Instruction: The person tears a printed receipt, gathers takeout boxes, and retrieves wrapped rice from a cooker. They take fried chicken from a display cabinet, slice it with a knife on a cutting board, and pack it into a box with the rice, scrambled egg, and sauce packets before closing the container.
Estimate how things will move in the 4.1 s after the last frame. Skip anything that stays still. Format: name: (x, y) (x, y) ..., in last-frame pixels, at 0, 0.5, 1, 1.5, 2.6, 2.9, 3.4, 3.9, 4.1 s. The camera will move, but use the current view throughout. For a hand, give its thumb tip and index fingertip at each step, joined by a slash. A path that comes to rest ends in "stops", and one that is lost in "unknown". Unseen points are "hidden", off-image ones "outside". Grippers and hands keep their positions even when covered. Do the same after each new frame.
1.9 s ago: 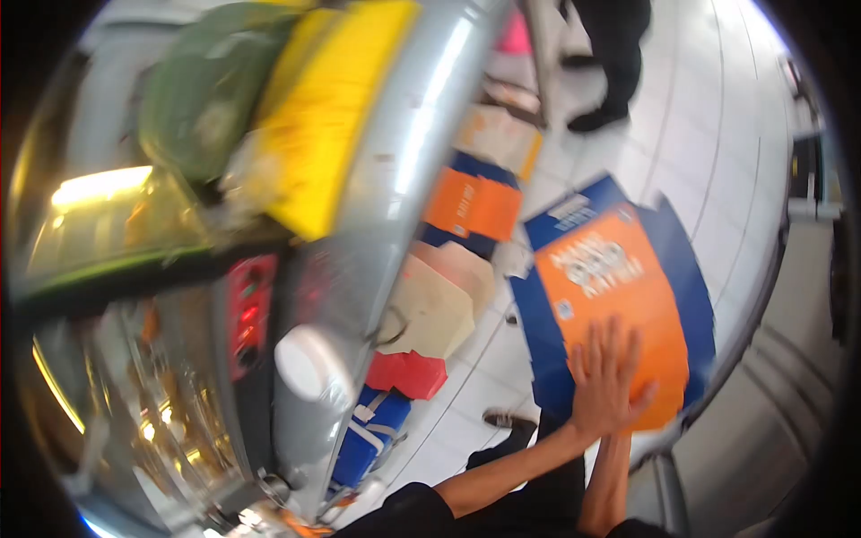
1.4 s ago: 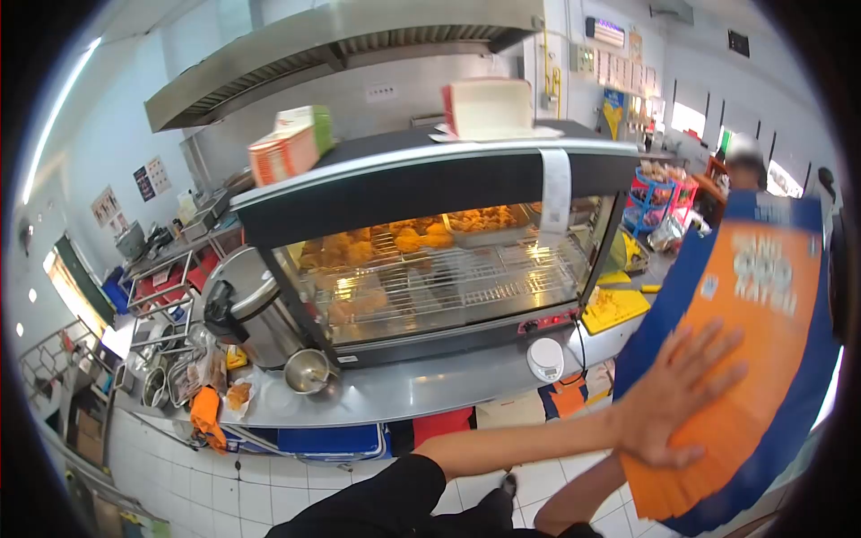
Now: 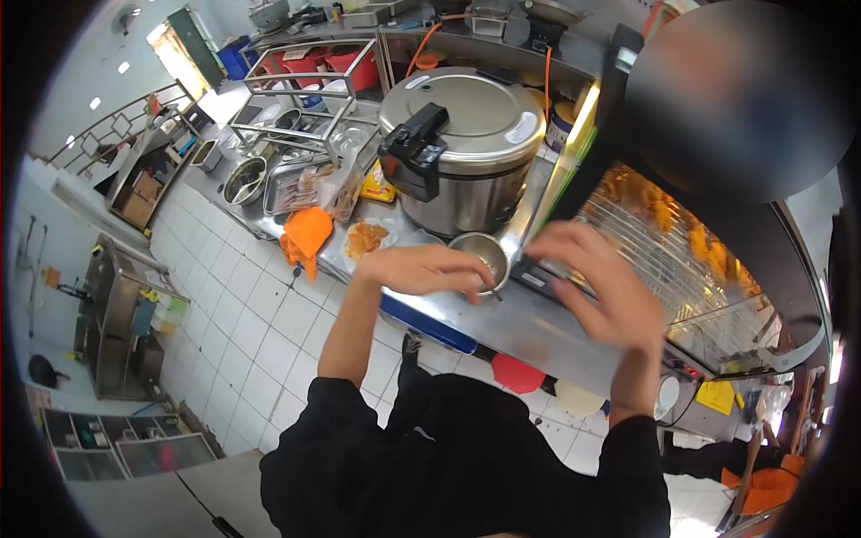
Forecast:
steel rice cooker lid: (464, 114) (447, 104) (464, 31) (471, 25) (491, 108) (505, 142) stops
paper-wrapped rice ball: hidden hidden (382, 62) (467, 136) (527, 370) (557, 346) (614, 388) stops
left hand: (478, 286)/(490, 287) (351, 136)/(359, 126) outside outside (414, 175)/(417, 155) (434, 189)/(424, 163) (776, 353)/(792, 350) (816, 300)/(828, 284) (810, 330)/(825, 323)
right hand: (564, 280)/(541, 234) (400, 126)/(408, 96) (427, 13)/(446, 12) (465, 150)/(469, 139) (537, 367)/(540, 360) (560, 350)/(574, 340) (821, 323)/(833, 303) unknown

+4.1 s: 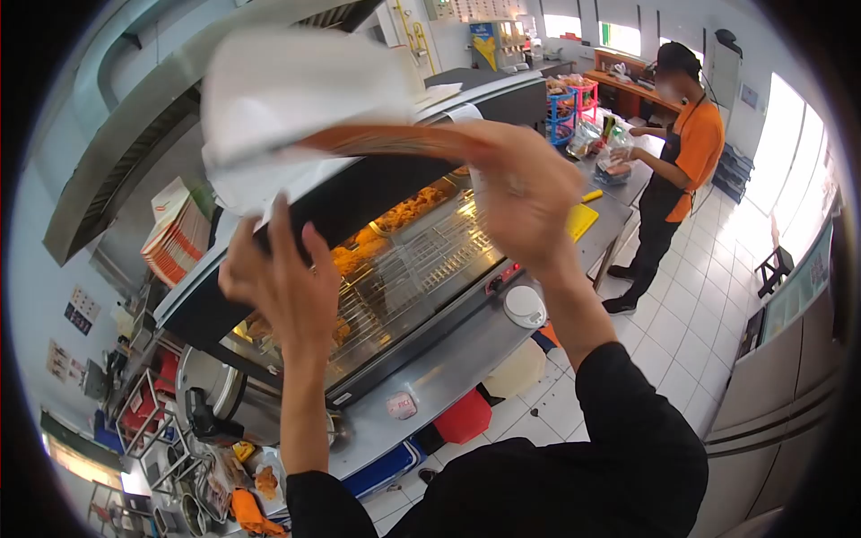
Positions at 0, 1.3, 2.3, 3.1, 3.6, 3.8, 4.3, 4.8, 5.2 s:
paper-wrapped rice ball: (401, 405) (416, 372) (407, 389) stops
takeout box with white interior: (316, 105) (432, 355) (412, 370) stops
left hand: (302, 237)/(288, 215) (424, 377)/(410, 361) (501, 309)/(492, 316) (548, 282)/(554, 279) (446, 331)/(451, 314) (422, 356)/(422, 343) (354, 412)/(354, 389) (336, 438)/(340, 421) (329, 463)/(320, 440)
right hand: (479, 156)/(472, 129) (427, 399)/(428, 385) (543, 221)/(541, 218) (566, 280)/(563, 279) (481, 332)/(479, 321) (454, 355)/(450, 349) (403, 407)/(394, 404) (386, 440)/(377, 436) (351, 430)/(341, 421)

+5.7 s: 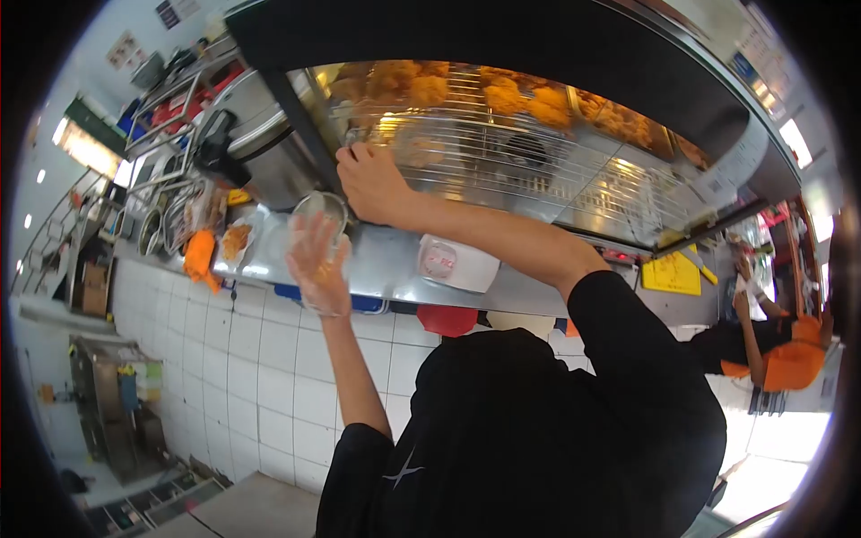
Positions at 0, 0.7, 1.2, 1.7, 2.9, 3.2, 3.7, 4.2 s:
sliding glass cabinet door: (457, 141) (599, 184) (601, 180) (611, 181) hidden hidden hidden hidden
fried chicken cutlet: hidden (549, 107) (555, 109) (485, 89) (693, 261) stops
yellow-handled knife: (700, 265) (700, 265) (700, 265) (700, 265) (690, 257) (699, 265) (707, 273) (725, 279)
left hand: (283, 252)/(300, 216) (544, 84)/(524, 54) (552, 120)/(562, 108) (452, 96)/(449, 87) (668, 256)/(671, 257) (672, 266)/(670, 273) (702, 261)/(697, 251) (694, 278)/(691, 267)
right hand: (357, 189)/(357, 173) (499, 200)/(512, 185) (504, 200)/(516, 183) (497, 198)/(512, 177) (709, 284)/(713, 272) (708, 293)/(711, 288) (707, 303)/(708, 302) (699, 293)/(701, 290)

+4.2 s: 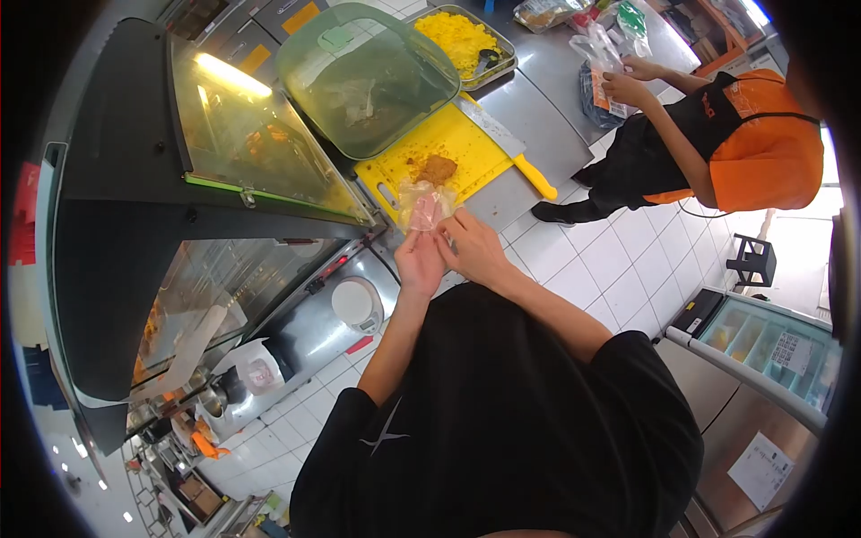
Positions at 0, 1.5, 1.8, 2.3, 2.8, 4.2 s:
yellow-handled knife: (506, 143) (506, 143) (505, 142) (484, 204) (483, 191) (470, 186)
left hand: (419, 224)/(419, 197) (372, 203)/(418, 169) (382, 196)/(418, 174) (465, 143)/(460, 136) (458, 155)/(444, 150) (442, 145)/(434, 145)
right hand: (441, 239)/(445, 229) (474, 220)/(481, 202) (537, 192)/(549, 180) (513, 224)/(523, 221) (507, 208)/(510, 201) (491, 206)/(503, 203)

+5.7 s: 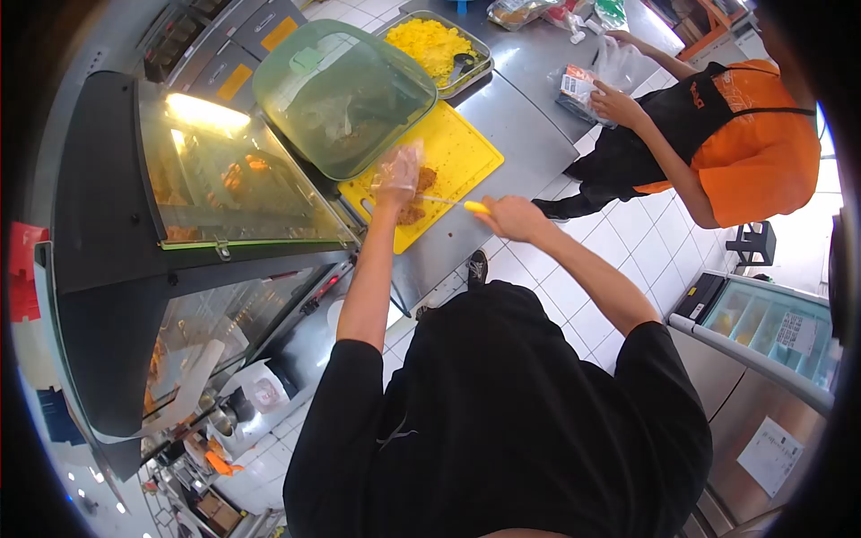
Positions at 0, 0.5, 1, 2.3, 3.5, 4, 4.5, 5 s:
fried chicken cutlet: (416, 195) (417, 195) (416, 194) (419, 173) (380, 312) (254, 393) (255, 406) (255, 406)
yellow-handled knife: (455, 203) (462, 190) (468, 186) (454, 226) (444, 181) (439, 163) stops
left hand: (412, 160)/(410, 156) (427, 143)/(425, 143) (432, 140)/(429, 139) (436, 174)/(420, 147) (352, 326)/(362, 297) (253, 397)/(252, 387) (280, 397)/(248, 377) (398, 356)/(384, 320)
right hand: (477, 216)/(489, 209) (486, 200)/(499, 195) (492, 198)/(506, 194) (465, 241)/(465, 260) (497, 189)/(491, 174) (442, 235)/(436, 220) (335, 447)/(320, 416) (416, 297)/(390, 266)

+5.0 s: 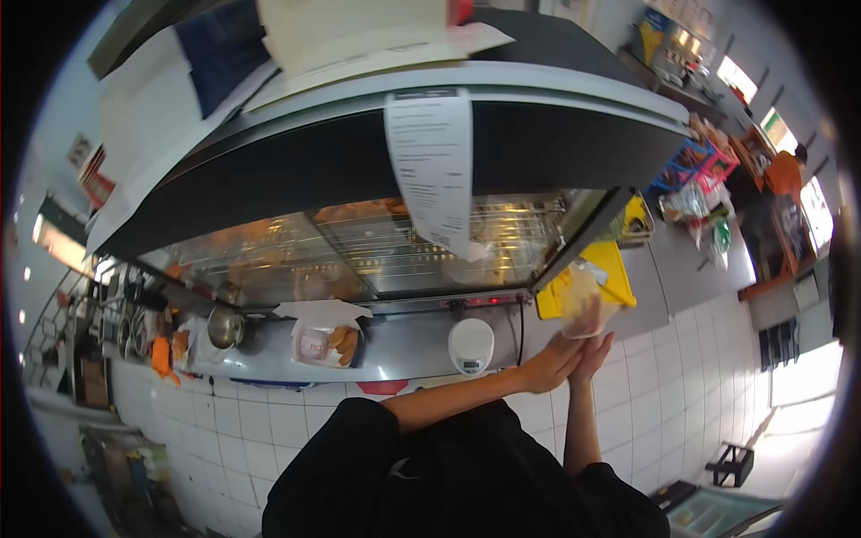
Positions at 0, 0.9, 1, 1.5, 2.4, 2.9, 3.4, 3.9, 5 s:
paper-wrapped rice ball: (312, 344) (331, 378) (333, 382) (358, 397) (661, 291) (680, 263) stops
takeout box with white interior: (326, 335) (340, 358) (341, 361) (367, 376) (674, 287) (688, 251) stops
fried chicken cutlet: (343, 343) (349, 365) (352, 364) (391, 384) (679, 297) (694, 260) stops
printed paper receipt: (433, 168) (443, 199) (422, 275) (500, 393) (752, 344) (730, 265) (660, 271) (655, 261) (651, 256)
left hand: (578, 364)/(588, 332) (328, 370)/(302, 368) (327, 375)/(301, 378) (331, 392)/(339, 378) (660, 273)/(653, 269) (695, 255)/(691, 249) (663, 275)/(658, 257) (652, 255)/(650, 243) (649, 248)/(645, 240)
right hand: (609, 330)/(594, 305) (426, 240)/(424, 241) (411, 295)/(411, 297) (510, 388)/(503, 377) (755, 345)/(758, 326) (734, 265)/(732, 250) (643, 225)/(637, 220) (660, 210)/(655, 206) (661, 231)/(653, 227)

